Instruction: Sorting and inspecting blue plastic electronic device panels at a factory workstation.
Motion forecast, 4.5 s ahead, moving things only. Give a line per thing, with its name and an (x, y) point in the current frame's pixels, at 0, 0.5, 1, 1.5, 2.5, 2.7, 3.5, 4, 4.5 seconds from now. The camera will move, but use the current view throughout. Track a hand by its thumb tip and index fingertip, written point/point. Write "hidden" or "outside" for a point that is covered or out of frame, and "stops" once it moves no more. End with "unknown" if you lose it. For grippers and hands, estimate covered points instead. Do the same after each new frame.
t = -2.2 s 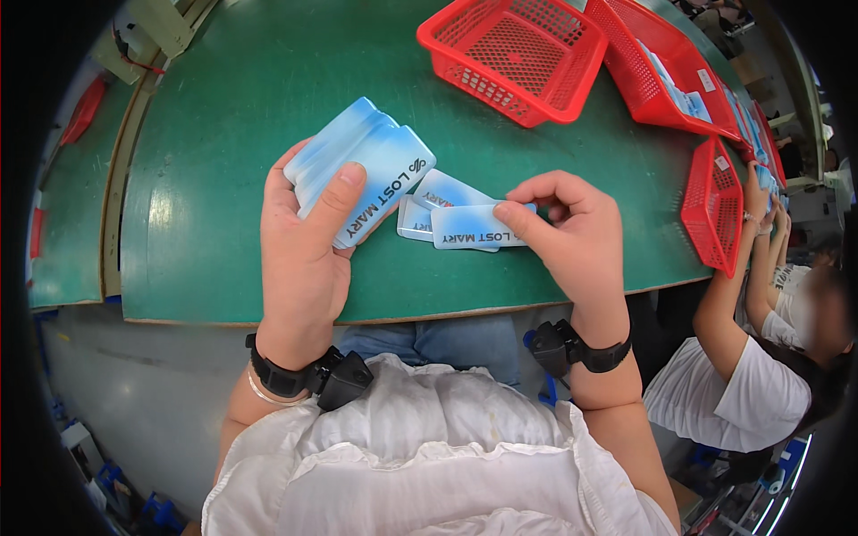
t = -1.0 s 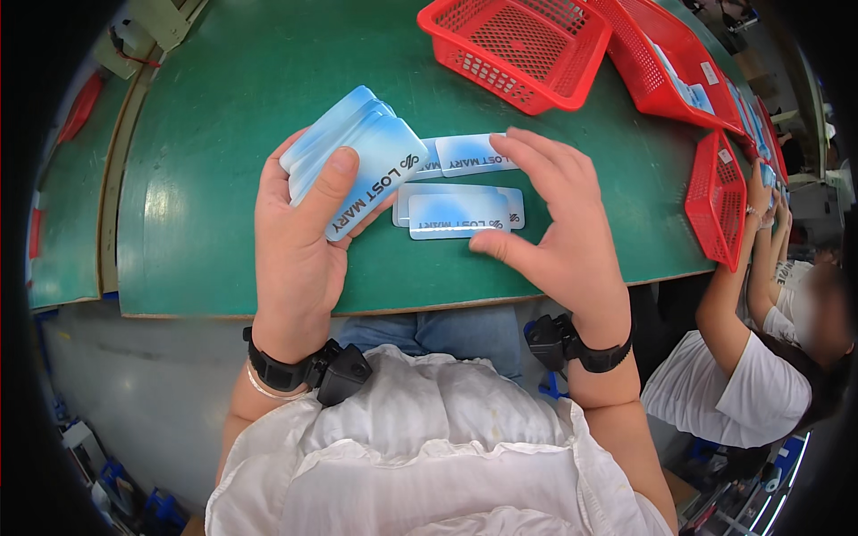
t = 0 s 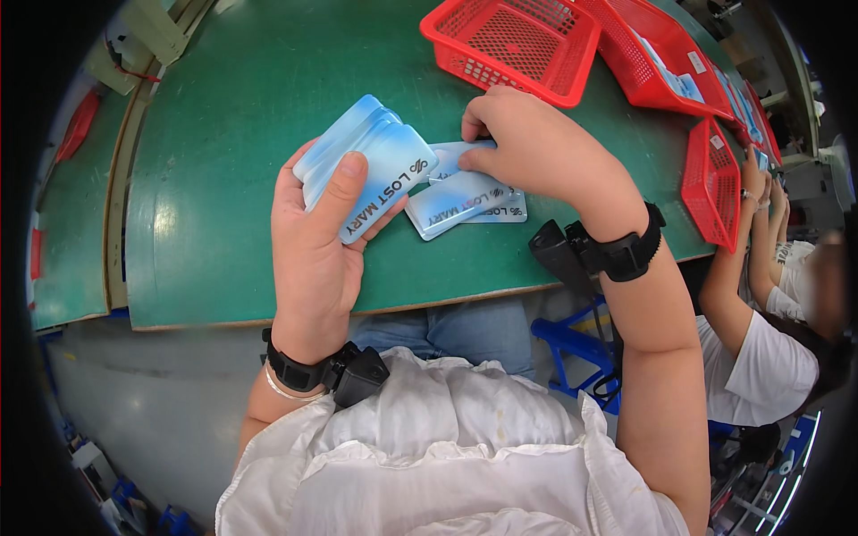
fanned stack of blue panels: (365, 166) (361, 168) (362, 168) (364, 168) (352, 164) (378, 170) (379, 159) (349, 158) (383, 161)
loose pile of blue panels: (464, 194) (456, 195) (473, 200) (479, 211) (463, 193) (478, 195) stops
blue LOST MARY panel: (459, 201) (454, 196) (477, 219) hidden hidden hidden hidden hidden hidden
blue LOST MARY panel: hidden hidden hidden hidden (373, 181) (405, 195) (442, 190) (475, 189) (491, 209)
blue LOST MARY panel: hidden hidden hidden hidden hidden hidden hidden (379, 163) (429, 190)
right hand: (471, 163)/(480, 136) (468, 216)/(457, 167) (494, 220)/(498, 166) (501, 224)/(506, 183) (476, 203)/(480, 167) (457, 182)/(469, 146) (491, 163)/(487, 162) (513, 182)/(518, 167) (471, 172)/(471, 152)

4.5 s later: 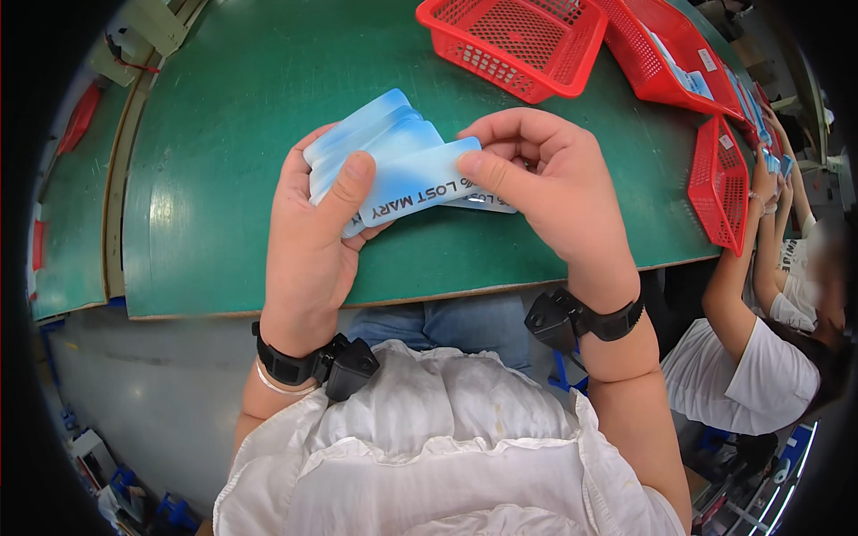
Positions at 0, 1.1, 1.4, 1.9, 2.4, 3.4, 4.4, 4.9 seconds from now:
fanned stack of blue panels: (371, 150) (334, 147) (392, 173) (379, 153) (363, 146) (387, 159) (348, 152) (385, 164)
blue LOST MARY panel: (418, 181) (464, 182) hidden hidden hidden hidden hidden hidden
blue LOST MARY panel: hidden (360, 160) (411, 201) (430, 187) (448, 185) (468, 221) (468, 221) hidden
blue LOST MARY panel: hidden hidden hidden hidden (395, 142) (428, 188) (462, 186) (455, 230)
blue LOST MARY panel: hidden hidden hidden hidden hidden hidden (368, 166) (408, 187)
left hand: (356, 147)/(350, 127) (331, 145)/(313, 120) (409, 189)/(371, 131) (375, 178)/(361, 128) (351, 162)/(335, 126) (394, 178)/(364, 136) (332, 151)/(326, 127) (392, 181)/(356, 131)
right hand: (461, 162)/(464, 141) (510, 174)/(516, 164) (451, 187)/(464, 151) (481, 165)/(493, 141) (502, 155)/(499, 147) (478, 173)/(478, 155) (508, 180)/(503, 164) (455, 186)/(465, 146)

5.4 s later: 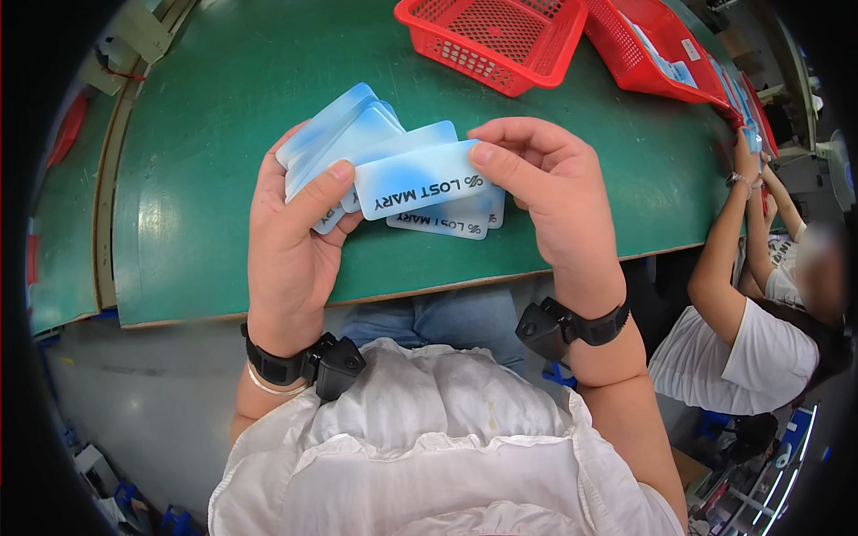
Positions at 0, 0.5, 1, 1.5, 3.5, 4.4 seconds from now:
fanned stack of blue panels: (346, 150) (338, 147) (340, 150) (310, 146) (354, 145) (324, 145)
blue LOST MARY panel: (422, 180) (429, 185) (421, 187) (442, 211) (436, 235) (436, 235)
blue LOST MARY panel: (409, 142) (410, 144) (410, 152) (378, 149) (416, 177) (443, 205)
left hand: (341, 159)/(324, 126) (349, 161)/(322, 125) (353, 166)/(320, 129) (313, 150)/(280, 126) (339, 154)/(339, 128) (305, 142)/(298, 122)
right hand: (477, 151)/(472, 136) (485, 160)/(481, 148) (456, 181)/(472, 158) (483, 188)/(500, 166) (471, 148)/(469, 143) (492, 201)/(505, 169)

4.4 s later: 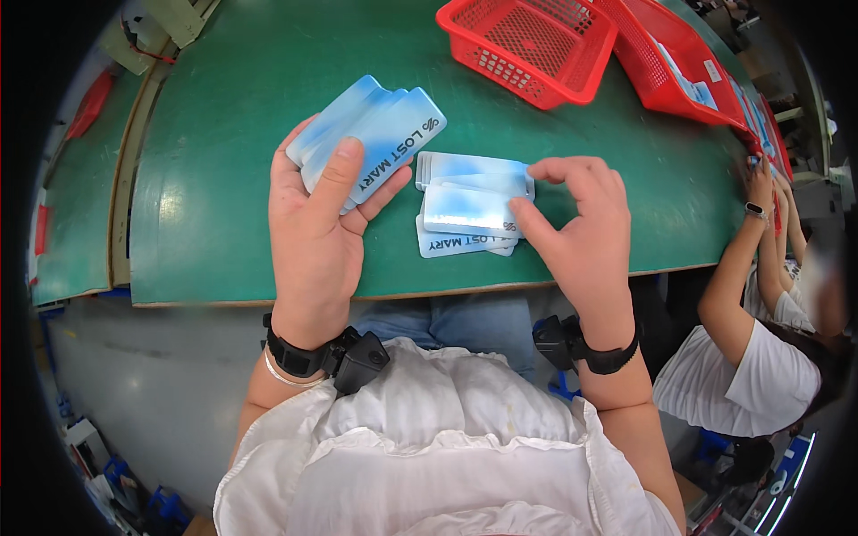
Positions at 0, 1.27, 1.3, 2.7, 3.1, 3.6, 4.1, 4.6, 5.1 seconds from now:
fanned stack of blue panels: (365, 142) (396, 159) (395, 159) (395, 151) (397, 150) (392, 147) (380, 150) (376, 148) (387, 158)
blue LOST MARY panel: (391, 145) (445, 190) (444, 189) (450, 188) (452, 189) (447, 186) (463, 214) hidden hidden
blue LOST MARY panel: hidden hidden hidden hidden hidden hidden (408, 172) (438, 196) (473, 234)
left hand: (349, 137)/(338, 117) (411, 162)/(377, 131) (410, 161)/(377, 131) (385, 156)/(373, 129) (387, 155)/(375, 129) (380, 157)/(371, 131) (371, 156)/(350, 125) (350, 146)/(355, 128) (385, 155)/(360, 127)
right hand: (521, 209)/(535, 179) (462, 140)/(463, 122) (470, 137)/(468, 118) (545, 147)/(514, 134) (542, 150)/(514, 128) (493, 196)/(499, 153) (503, 194)/(517, 153) (493, 185)/(499, 152) (471, 177)/(489, 145)

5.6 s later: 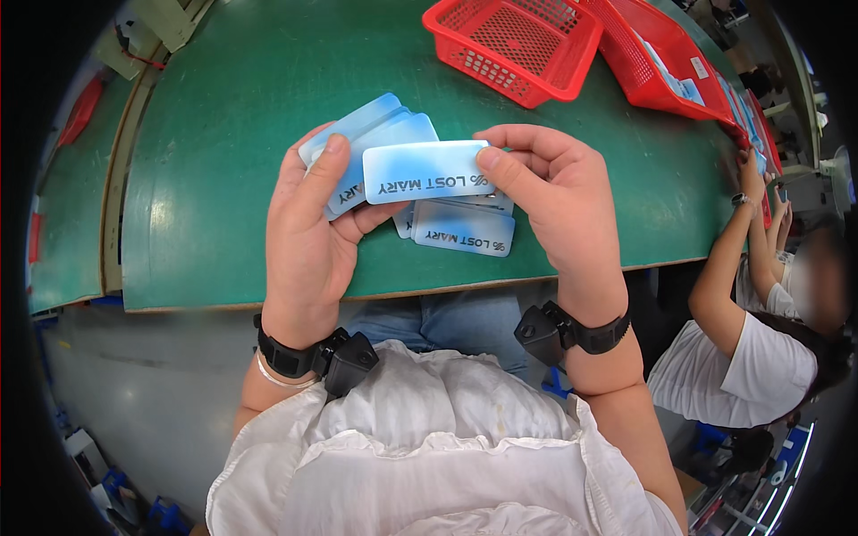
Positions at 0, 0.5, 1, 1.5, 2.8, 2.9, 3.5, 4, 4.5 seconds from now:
fanned stack of blue panels: (362, 147) (364, 147) (341, 140) (340, 132) (360, 147) (352, 141) (355, 142) (353, 142) (342, 140)
loose pile of blue panels: (459, 220) (459, 220) (459, 220) (461, 206) (451, 202) (451, 202) (435, 154) (449, 186) (449, 186)
blue LOST MARY panel: (426, 172) (430, 173) (452, 209) (456, 204) hidden hidden hidden hidden hidden
blue LOST MARY panel: hidden hidden hidden hidden hidden hidden hidden (434, 118) (438, 96)
left hand: (327, 134)/(347, 128) (333, 136)/(349, 126) (309, 128)/(324, 122) (317, 122)/(317, 115) (367, 141)/(329, 125) (342, 133)/(318, 124) (332, 131)/(319, 123) (327, 130)/(317, 124) (315, 130)/(315, 123)
right hand: (481, 155)/(479, 141) (482, 159)/(483, 142) (499, 204)/(511, 188) (478, 235)/(484, 206) (468, 163)/(467, 129) (475, 184)/(474, 136) (475, 184)/(457, 171) (456, 120)/(454, 102) (459, 102)/(468, 76)

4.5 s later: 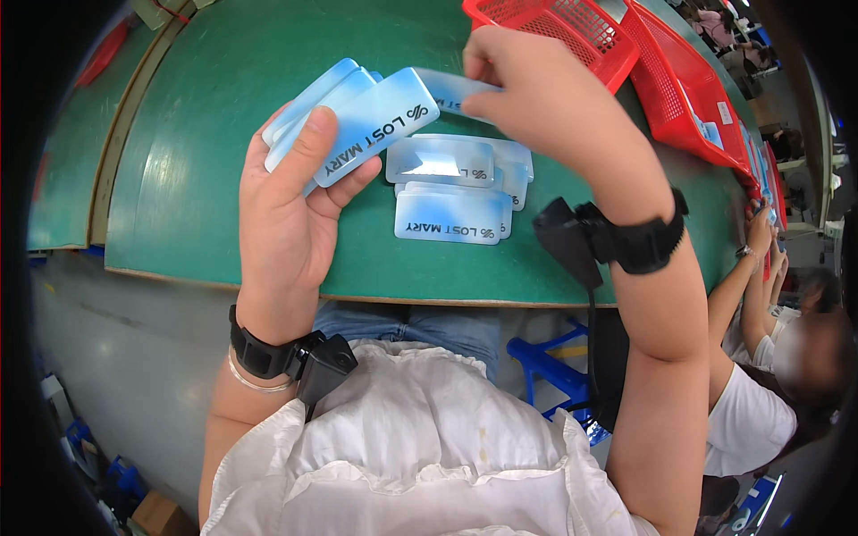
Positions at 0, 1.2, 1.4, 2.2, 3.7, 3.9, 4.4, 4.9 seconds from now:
fanned stack of blue panels: (349, 122) (346, 126) (345, 126) (335, 125) (406, 163) (429, 164) (444, 170) (305, 132)
loose pile of blue panels: (456, 188) (456, 188) (456, 188) (460, 185) (449, 245) (469, 244) (447, 247) (445, 139)
blue LOST MARY panel: (448, 218) (459, 244) (459, 247) (464, 183) hidden hidden hidden hidden
left hand: (321, 106)/(324, 100) (313, 110)/(325, 101) (311, 111)/(324, 102) (301, 113)/(309, 108) (401, 162)/(363, 132) (430, 168)/(384, 134) (431, 175)/(397, 132) (274, 127)/(284, 101)
right hand: (480, 104)/(494, 78) (492, 243)/(494, 210) (491, 250)/(490, 216) (489, 197)/(487, 137) (511, 272)/(465, 208) (492, 278)/(487, 215) (474, 271)/(473, 227) (481, 176)/(478, 116)

